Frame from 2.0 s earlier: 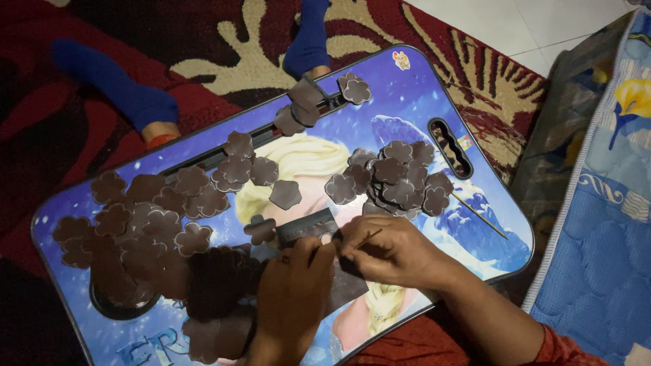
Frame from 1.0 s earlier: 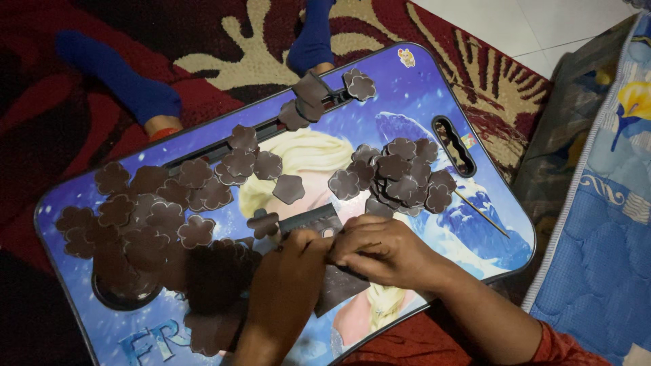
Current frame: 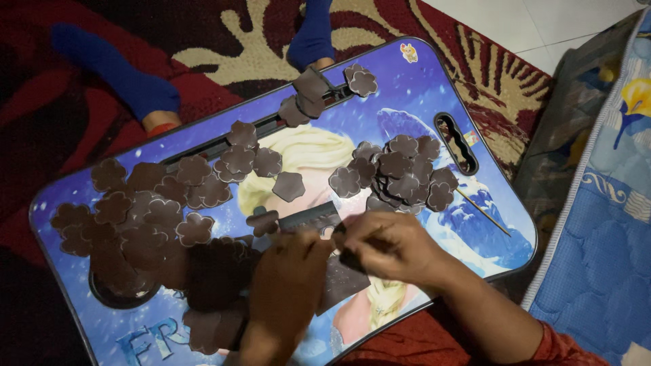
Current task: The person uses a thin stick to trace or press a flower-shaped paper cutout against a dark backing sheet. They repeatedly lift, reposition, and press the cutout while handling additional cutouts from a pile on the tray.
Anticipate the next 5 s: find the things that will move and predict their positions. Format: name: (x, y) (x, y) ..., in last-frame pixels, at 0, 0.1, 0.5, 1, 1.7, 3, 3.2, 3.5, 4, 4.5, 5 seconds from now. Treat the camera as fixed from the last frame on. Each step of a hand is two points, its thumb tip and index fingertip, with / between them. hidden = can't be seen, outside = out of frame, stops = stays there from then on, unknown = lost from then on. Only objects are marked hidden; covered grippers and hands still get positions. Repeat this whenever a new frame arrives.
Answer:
thin wooden stick: (372, 232) (381, 217) (352, 226) (354, 225) hidden (326, 232) (331, 239) (398, 164) (295, 167) (335, 201) (343, 218)
pale pink flower template: (328, 234) (330, 239) (328, 245) (330, 246) (328, 245) (303, 211) (302, 212) (281, 206) (275, 206) (288, 209) (327, 231)
dark brown cutout piece: (328, 233) (328, 233) (324, 244) (325, 244) (324, 244) (333, 227) (340, 227) (377, 174) (385, 162) stops
dark brown pentagonal cutout: (289, 186) (289, 186) (289, 186) (289, 186) (289, 186) (289, 186) (289, 186) (289, 186) (292, 184) (313, 220) (327, 238)
left hand: (321, 262)/(327, 245) (327, 268)/(333, 244) (350, 274)/(340, 268) (357, 272)/(340, 269) (356, 273)/(340, 258) (296, 220)/(286, 213) (294, 219)/(286, 211) (274, 212)/(267, 206) (267, 215)/(259, 205) (281, 215)/(273, 207) (322, 233)/(317, 226)
right hand: (357, 250)/(353, 249) (365, 233)/(360, 230) (338, 247)/(332, 241) (340, 242)/(338, 238) (341, 234)/(336, 231) (336, 249)/(332, 227) (338, 251)/(343, 239) (384, 181)/(393, 159) (298, 193)/(304, 170) (334, 219)/(323, 203) (337, 224)/(330, 217)

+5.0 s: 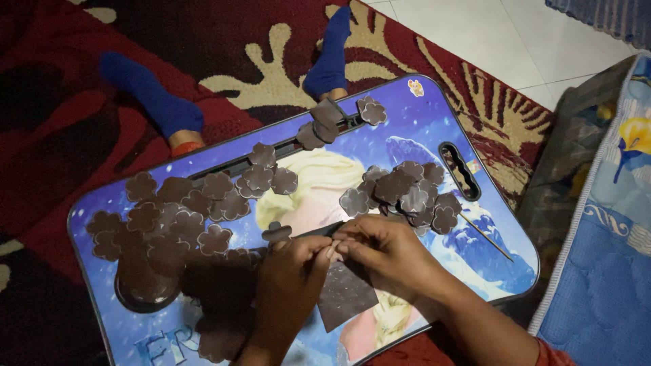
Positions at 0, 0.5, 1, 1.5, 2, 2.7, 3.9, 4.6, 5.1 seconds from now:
left hand: (328, 253)/(324, 245) (330, 274)/(324, 238) (327, 279)/(320, 246) (326, 275)/(318, 244) (319, 263)/(319, 246) (319, 261)/(314, 248) (318, 260)/(314, 250) (319, 258)/(315, 248) (316, 276)/(325, 252)
right hand: (343, 245)/(337, 238) (338, 251)/(337, 244) (352, 268)/(350, 242) (348, 269)/(346, 242) (348, 269)/(346, 242) (347, 268)/(345, 242) (352, 261)/(353, 247) (351, 256)/(347, 242) (353, 257)/(349, 243)

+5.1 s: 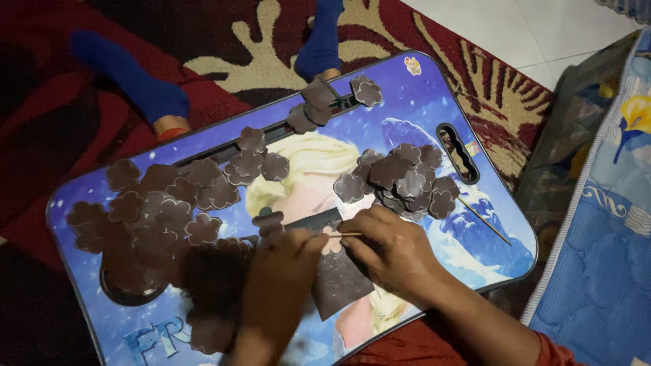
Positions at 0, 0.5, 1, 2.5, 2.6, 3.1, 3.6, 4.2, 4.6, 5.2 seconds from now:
thin wooden stick: (345, 235) (383, 201) (360, 220) (359, 243) (360, 242) (360, 242) (358, 241) (364, 217) stops
left hand: (312, 263)/(320, 238) (339, 264)/(331, 240) (350, 269)/(337, 243) (362, 284)/(350, 261) (362, 284)/(349, 262) (361, 284)/(349, 264) (358, 285)/(348, 264) (355, 272)/(337, 250) (356, 269)/(339, 246) (360, 272)/(343, 250)
right hand: (349, 243)/(345, 230) (371, 207)/(359, 216) (348, 229)/(341, 227) (346, 248)/(335, 242) (345, 248)/(336, 242) (347, 249)/(335, 242) (348, 248)/(337, 244) (352, 227)/(348, 225) stops

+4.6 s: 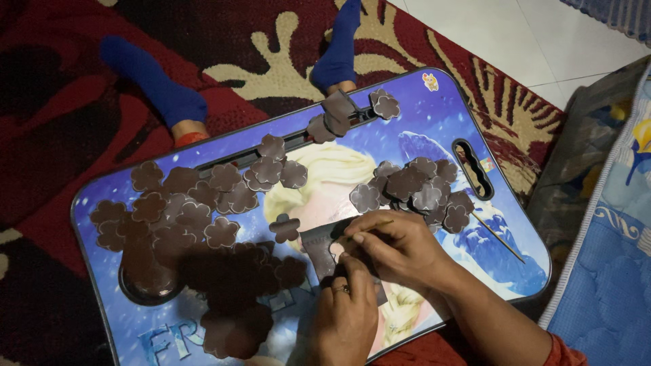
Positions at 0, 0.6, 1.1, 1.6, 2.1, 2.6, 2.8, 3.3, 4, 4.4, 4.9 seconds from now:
thin wooden stick: (372, 228) (372, 228) (365, 232) (361, 235) (372, 235) (363, 234) (366, 233) (372, 230) stops
right hand: (360, 236)/(353, 235) (359, 236)/(356, 232) (361, 235)/(357, 231) (366, 237)/(364, 230) (367, 239)/(362, 232) (378, 231)/(367, 231) (373, 232)/(365, 233) stops

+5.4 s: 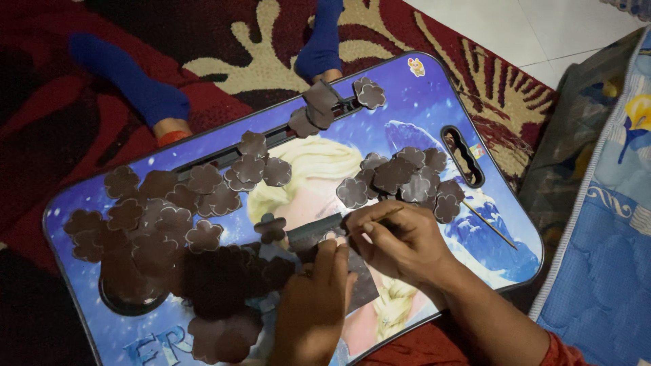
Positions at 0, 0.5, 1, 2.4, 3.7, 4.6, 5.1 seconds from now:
thin wooden stick: (374, 221) (374, 222) (369, 232) (369, 242) (367, 245) (368, 244) (370, 217)
dark brown pentagonal cutout: (332, 236) (333, 236) hidden hidden hidden hidden (339, 250)
left hand: (355, 281)/(342, 249) (342, 267)/(336, 250) (337, 258)/(337, 251) (324, 263)/(331, 250) (321, 262)/(328, 247) (321, 262)/(329, 249) (325, 266)/(337, 252)
right hand: (369, 224)/(362, 225) (367, 225)/(359, 229) (361, 238)/(357, 236) (358, 253)/(350, 249) (356, 255)/(349, 249) (364, 253)/(353, 249) (366, 221)/(359, 218)

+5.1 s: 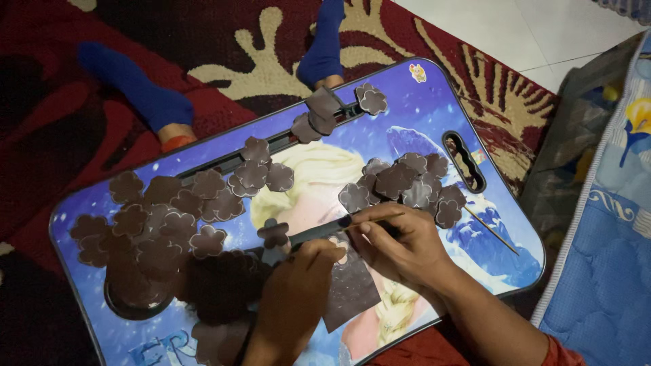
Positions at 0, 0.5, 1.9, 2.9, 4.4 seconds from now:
thin wooden stick: (372, 222) (365, 226) (404, 217) (344, 246) hidden
pale pink flower template: (338, 249) (336, 248) (337, 256) (309, 240) hidden
left hand: (328, 271)/(339, 256) (327, 271)/(338, 255) (340, 261)/(330, 241) (304, 241)/(293, 225) (349, 247)/(345, 241)
right hand: (368, 226)/(361, 222) (362, 232)/(356, 226) (401, 228)/(385, 235) (340, 260)/(336, 229) (358, 248)/(354, 245)

